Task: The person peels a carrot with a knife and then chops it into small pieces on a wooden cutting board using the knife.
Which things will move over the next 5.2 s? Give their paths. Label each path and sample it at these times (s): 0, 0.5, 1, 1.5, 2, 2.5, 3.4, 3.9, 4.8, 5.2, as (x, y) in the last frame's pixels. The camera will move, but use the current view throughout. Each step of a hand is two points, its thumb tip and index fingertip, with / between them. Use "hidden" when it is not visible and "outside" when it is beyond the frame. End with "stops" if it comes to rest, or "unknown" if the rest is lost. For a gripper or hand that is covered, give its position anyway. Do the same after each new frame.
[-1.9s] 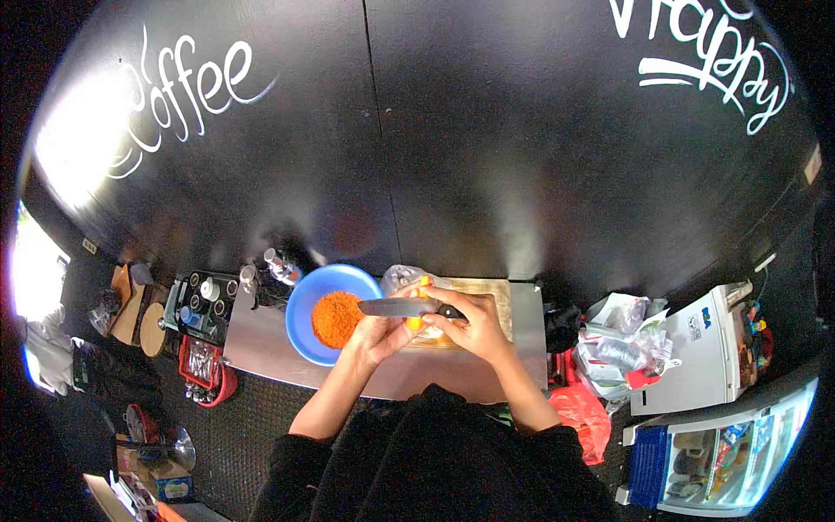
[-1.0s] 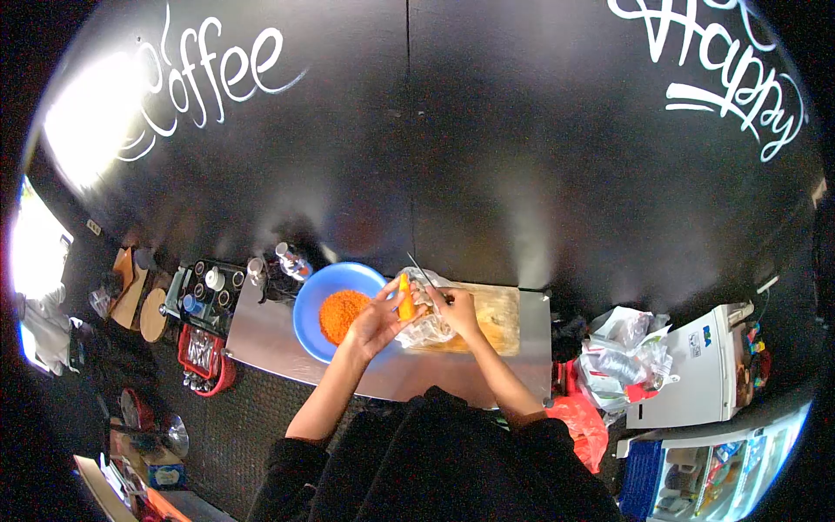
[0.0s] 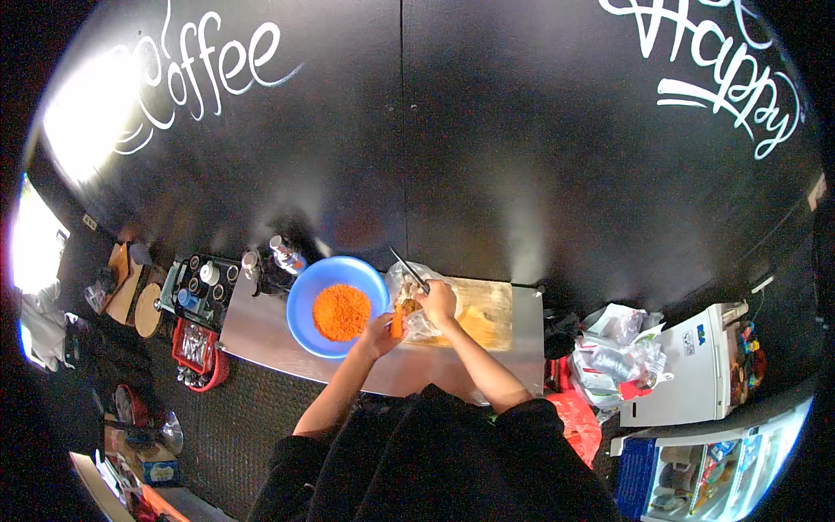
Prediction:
black-handled kitchen knife: (411, 271) (453, 296) (412, 292) (477, 299) (493, 330) (489, 339) (479, 333) stops
carrot: (397, 321) (384, 321) (372, 321) (375, 313) (453, 330) (462, 328) stops
clear plastic bag with peelings: (417, 308) (417, 302) (392, 294) (413, 299) stops
left hand: (393, 312)/(400, 313) (404, 326)/(404, 336) (381, 317)/(383, 324) (389, 308)/(374, 310) (462, 330)/(460, 323) (463, 332)/(459, 325) (467, 337)/(468, 334) stops
right hand: (419, 292)/(425, 292) (448, 304)/(465, 288) (396, 305)/(398, 291) (466, 313)/(473, 304) (489, 346)/(488, 350) (488, 355)/(493, 357) (479, 344)/(485, 348) (479, 348)/(486, 350) stops

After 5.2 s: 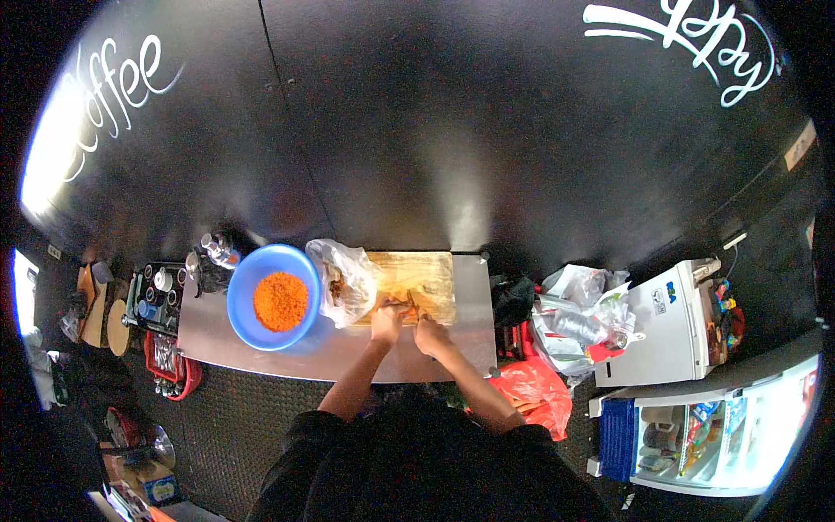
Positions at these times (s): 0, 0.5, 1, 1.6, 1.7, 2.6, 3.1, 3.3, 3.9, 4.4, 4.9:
carrot: (401, 312) (403, 310) (404, 312) (404, 313) (404, 312) (403, 313) (384, 311) (384, 313) (387, 314) (388, 313) (400, 311)
left hand: (403, 315)/(408, 308) (404, 316)/(407, 309) (403, 317)/(406, 310) (404, 318)/(406, 311) (403, 316)/(406, 310) (402, 314)/(410, 307) (391, 310)/(387, 300) (389, 309)/(385, 300) (393, 313)/(390, 304) (391, 315)/(387, 304) (401, 317)/(404, 308)

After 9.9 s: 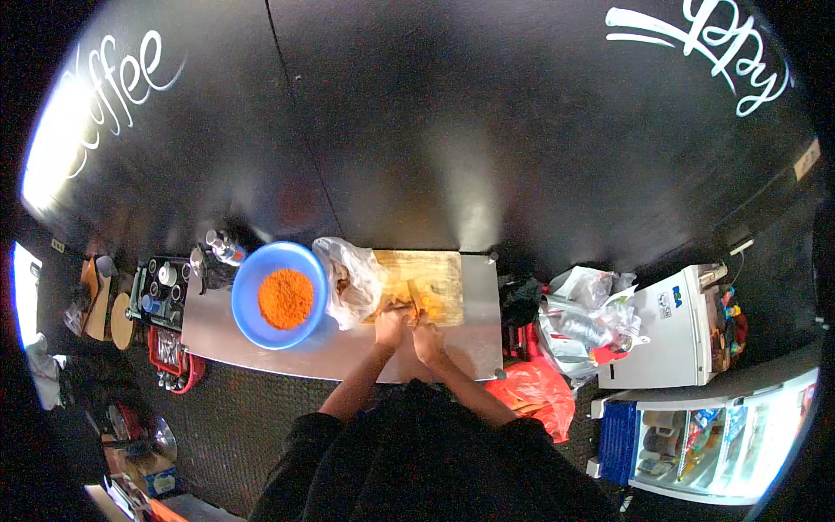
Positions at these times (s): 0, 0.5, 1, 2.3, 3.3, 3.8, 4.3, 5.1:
right hand: (415, 328)/(422, 322) (429, 311)/(439, 299) (427, 324)/(424, 300) (430, 328)/(434, 319) (424, 318)/(431, 325) (423, 330)/(426, 328) (417, 333)/(427, 330) (422, 327)/(427, 319)

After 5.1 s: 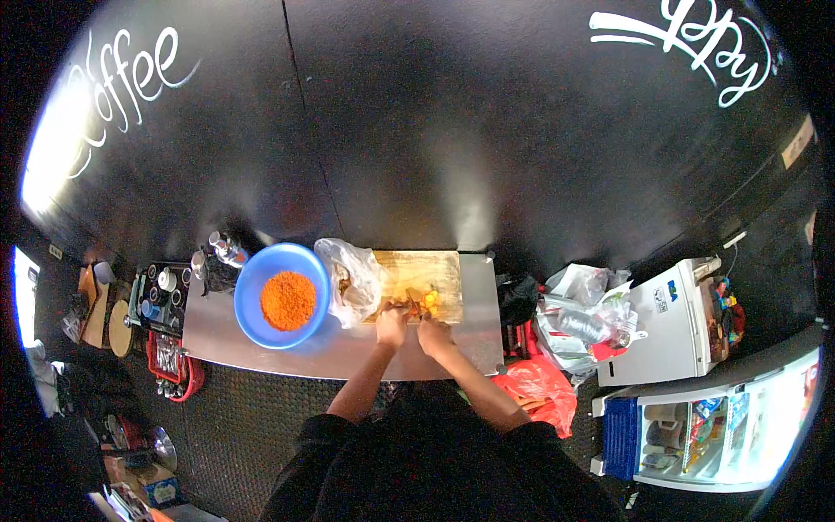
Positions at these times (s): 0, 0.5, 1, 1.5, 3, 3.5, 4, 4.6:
right hand: (423, 324)/(429, 316) (419, 327)/(426, 322) (422, 320)/(428, 319) (424, 323)/(427, 317) (420, 310)/(426, 298) (417, 312)/(419, 306) (422, 313)/(422, 301) (423, 317)/(421, 293)

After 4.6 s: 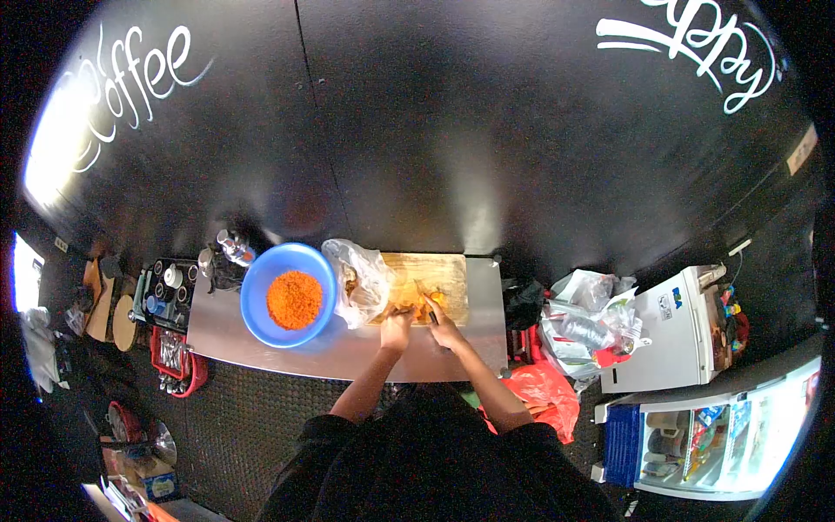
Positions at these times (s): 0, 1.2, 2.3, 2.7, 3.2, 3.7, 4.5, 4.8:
right hand: (429, 320)/(427, 295) (426, 330)/(434, 318) (425, 325)/(432, 320) (425, 329)/(433, 323) (424, 323)/(430, 314) stops

